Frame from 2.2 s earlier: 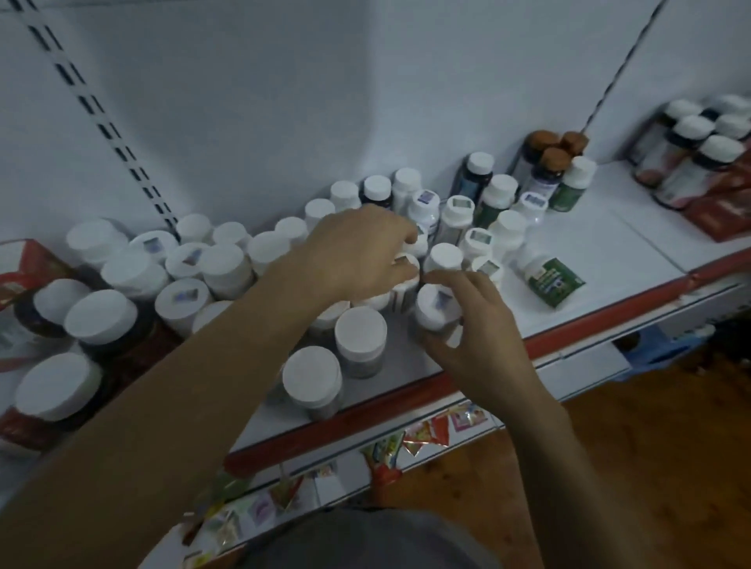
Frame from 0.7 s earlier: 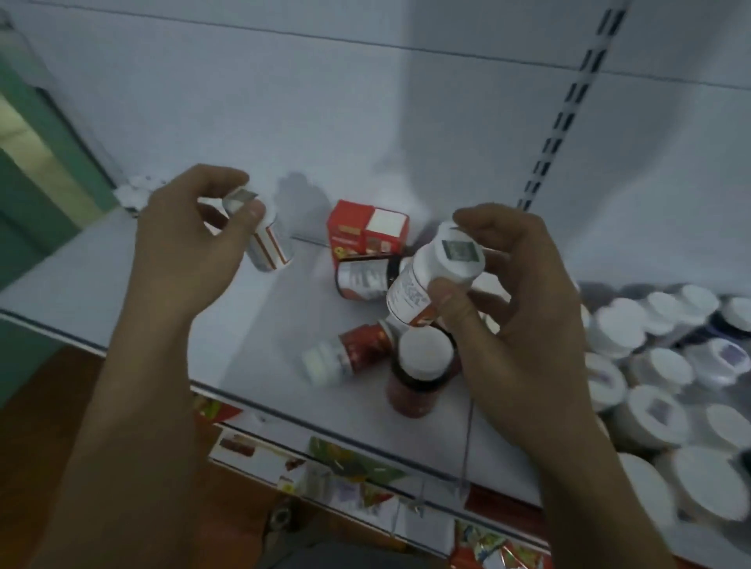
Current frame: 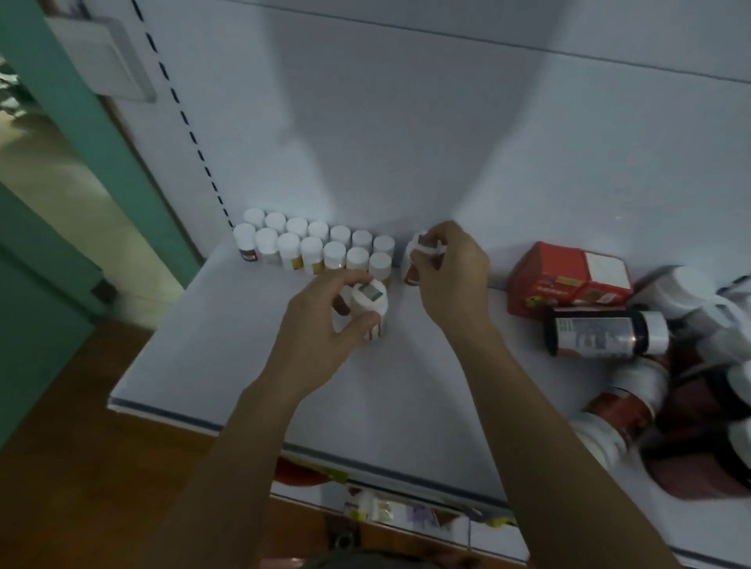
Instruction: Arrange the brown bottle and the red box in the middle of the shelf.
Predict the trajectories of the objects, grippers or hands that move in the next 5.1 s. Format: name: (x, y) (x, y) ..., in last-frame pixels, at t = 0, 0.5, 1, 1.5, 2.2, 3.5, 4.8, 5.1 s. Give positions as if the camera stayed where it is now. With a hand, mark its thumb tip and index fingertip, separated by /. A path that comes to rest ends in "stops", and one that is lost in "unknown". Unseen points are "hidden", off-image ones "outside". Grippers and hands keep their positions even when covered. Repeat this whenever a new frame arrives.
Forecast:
white bottle with orange label and cap sticker: (368, 307) (401, 290) (402, 280) stops
small white bottle with blue label: hidden hidden hidden hidden hidden outside outside (600, 373)
left hand: (373, 315)/(368, 279) (379, 315)/(388, 257) (353, 316)/(364, 308) (506, 366)/(511, 358) outside outside outside (615, 333)/(611, 305)
right hand: (423, 256)/(425, 247) (394, 318)/(413, 283) (385, 299)/(416, 276) (595, 327)/(606, 301) outside outside outside outside

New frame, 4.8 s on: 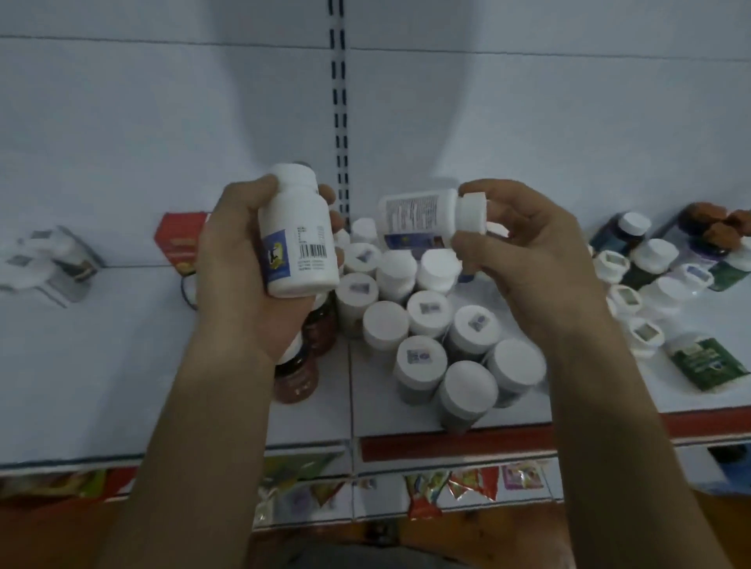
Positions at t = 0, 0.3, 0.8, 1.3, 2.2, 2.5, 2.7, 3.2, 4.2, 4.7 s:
small white bottle with blue label: (297, 232) (31, 304) outside (47, 307) hidden hidden hidden hidden hidden hidden
small white bottle with blue label: (432, 219) (211, 232) (98, 307) (111, 313) stops
small white bottle with blue label: hidden hidden hidden hidden hidden hidden (370, 211) (389, 214) (526, 240) (511, 283)
small white bottle with blue label: hidden hidden hidden hidden (397, 243) (403, 236) (409, 224) (505, 202) (557, 297) (561, 299)
left hand: (282, 187)/(318, 178) outside/(20, 246) outside (62, 320)/(32, 277) (363, 224)/(388, 217) (371, 230)/(370, 225) (357, 215)/(370, 193) (349, 173)/(382, 150) (517, 219)/(535, 205) (492, 283)/(533, 262)
right hand: (455, 243)/(459, 199) (231, 239)/(230, 200) (69, 308)/(83, 265) (103, 297)/(117, 270) (429, 233)/(401, 220) (396, 252)/(387, 234) (413, 227)/(415, 198) (523, 185)/(508, 155) (547, 301)/(550, 271) (666, 252)/(666, 237)

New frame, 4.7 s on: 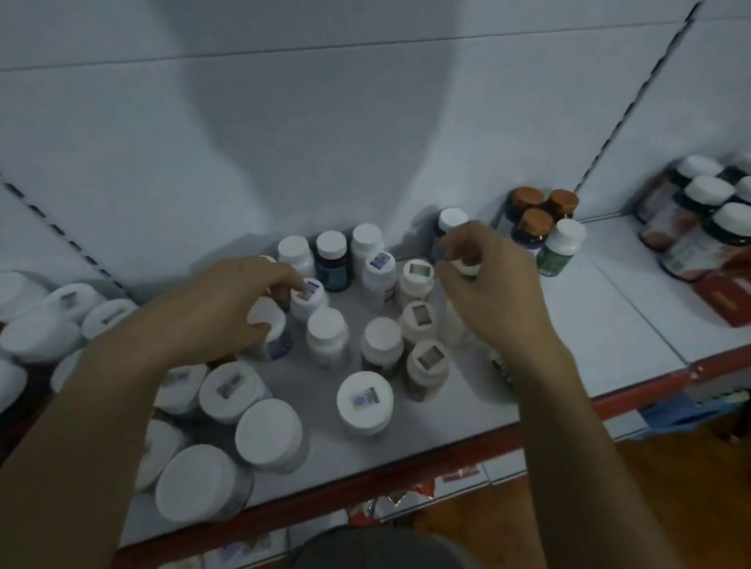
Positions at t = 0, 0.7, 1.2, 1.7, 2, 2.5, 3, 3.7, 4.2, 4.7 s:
white bottle with orange label and cap sticker: (415, 283) (450, 237) (407, 226) outside outside outside outside outside stops
white bottle with orange label and cap sticker: (418, 323) (425, 320) (287, 254) outside outside outside outside outside outside outside
left hand: (266, 326)/(308, 293) (412, 327)/(452, 307) (257, 251)/(264, 208) outside outside outside outside outside outside outside
right hand: (443, 261)/(441, 243) (462, 235)/(462, 198) (443, 198)/(430, 191) outside outside outside outside outside outside outside

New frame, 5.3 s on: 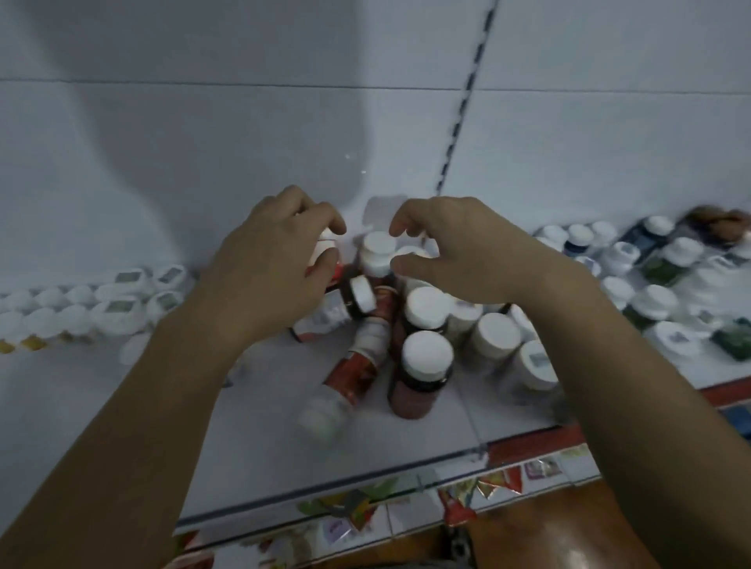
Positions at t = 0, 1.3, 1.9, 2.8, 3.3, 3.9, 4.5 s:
small white bottle with blue label: hidden (576, 289) (580, 295) (606, 283) (586, 240) (154, 273) (67, 316)
white bottle with orange label and cap sticker: hidden (677, 331) (677, 331) (680, 327) (701, 263) (365, 230) (214, 285)
white bottle with purple stripe and cap sticker: hidden (621, 261) (664, 257) (695, 281) hidden hidden hidden
left hand: (331, 246)/(339, 226) (612, 237)/(602, 254) (620, 248)/(606, 262) (644, 258)/(640, 258) (622, 218)/(619, 213) (140, 254)/(127, 243) (12, 305)/(1, 288)
right hand: (390, 259)/(392, 233) (619, 258)/(605, 232) (683, 226)/(676, 240) (695, 318)/(689, 296) (703, 270)/(717, 241) (377, 244)/(364, 198) (216, 271)/(203, 262)

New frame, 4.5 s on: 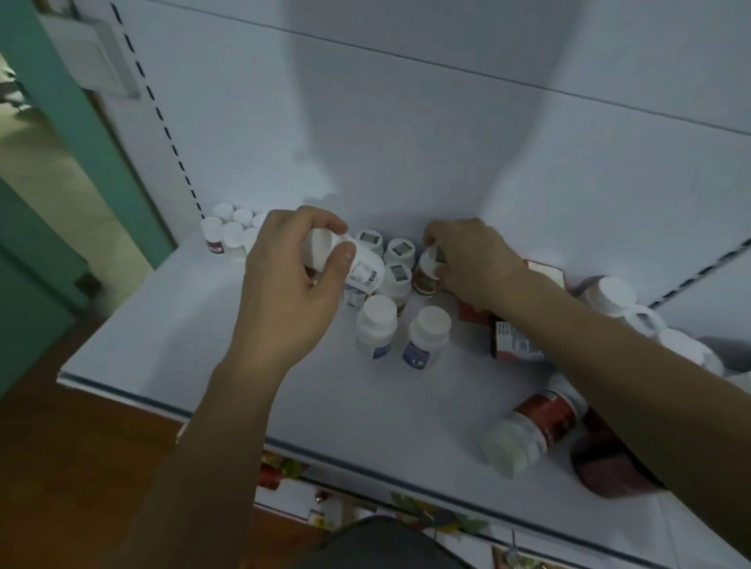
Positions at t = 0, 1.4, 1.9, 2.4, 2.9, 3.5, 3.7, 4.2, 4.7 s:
small white bottle with blue label: (349, 260) (464, 261) (470, 275) (475, 285) stops
red box: (522, 287) (511, 287) (655, 279) (709, 305) outside outside outside outside outside
brown bottle with white cap: (519, 340) (519, 340) (519, 340) (538, 332) outside outside outside outside outside
left hand: (344, 243)/(343, 227) (472, 243)/(481, 230) (498, 285)/(522, 266) (539, 341)/(560, 319) outside outside outside outside outside
right hand: (447, 261)/(436, 248) (491, 262)/(541, 250) (725, 234)/outside outside outside unknown

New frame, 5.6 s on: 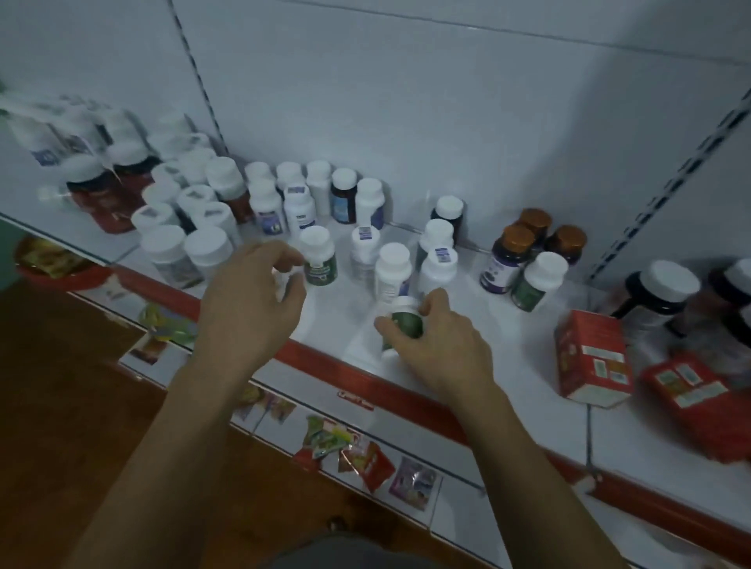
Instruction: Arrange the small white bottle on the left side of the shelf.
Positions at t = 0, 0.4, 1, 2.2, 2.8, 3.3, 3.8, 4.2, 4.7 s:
small white bottle with blue label: (44, 144) (44, 144) (44, 144) (44, 144) (64, 138) (81, 132) (94, 143) stops
small white bottle with blue label: (124, 129) (124, 129) (124, 129) (124, 129) (34, 95) (88, 115) (98, 117) (71, 102) (71, 102)
white bottle with green label: (404, 326) (382, 273) (147, 158) (37, 164) stops
white bottle with green label: (318, 256) (320, 254) outside outside (14, 143) (27, 150) stops
left hand: (294, 273)/(297, 261) (327, 249)/(328, 227) outside outside outside (44, 98)/(56, 89) (65, 117)/(71, 116) (72, 123)/(72, 119) (70, 122)/(76, 114)
right hand: (381, 317)/(419, 315) (362, 276)/(387, 241) (123, 176)/(138, 131) (6, 140)/(25, 132) outside (79, 117)/(100, 113) (114, 117)/(112, 112) (94, 110)/(99, 97) (91, 136)/(102, 117)

